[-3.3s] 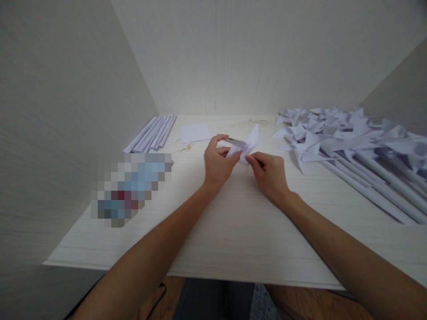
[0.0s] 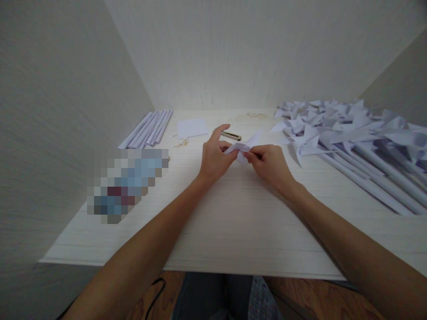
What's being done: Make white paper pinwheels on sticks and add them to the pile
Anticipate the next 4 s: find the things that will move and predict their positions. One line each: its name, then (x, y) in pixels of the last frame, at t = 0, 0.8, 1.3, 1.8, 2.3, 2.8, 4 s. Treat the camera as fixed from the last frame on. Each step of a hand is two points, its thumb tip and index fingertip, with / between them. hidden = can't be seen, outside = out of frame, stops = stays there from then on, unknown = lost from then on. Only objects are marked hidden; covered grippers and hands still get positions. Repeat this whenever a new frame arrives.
left hand: (238, 151)/(231, 126) (237, 150)/(227, 126) (238, 149)/(226, 127) (236, 148)/(224, 130) (238, 147)/(226, 134) (237, 148)/(226, 133) (238, 151)/(231, 129)

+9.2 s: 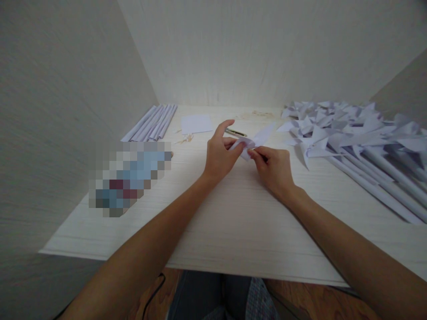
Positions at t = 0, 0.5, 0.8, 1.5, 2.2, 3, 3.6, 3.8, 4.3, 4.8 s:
left hand: (244, 143)/(236, 122) (245, 142)/(237, 121) (245, 142)/(237, 121) (246, 146)/(241, 123) (252, 153)/(247, 126) (250, 143)/(254, 143) (249, 143)/(254, 147) (249, 143)/(254, 148) (249, 141)/(255, 145) (248, 142)/(252, 149)

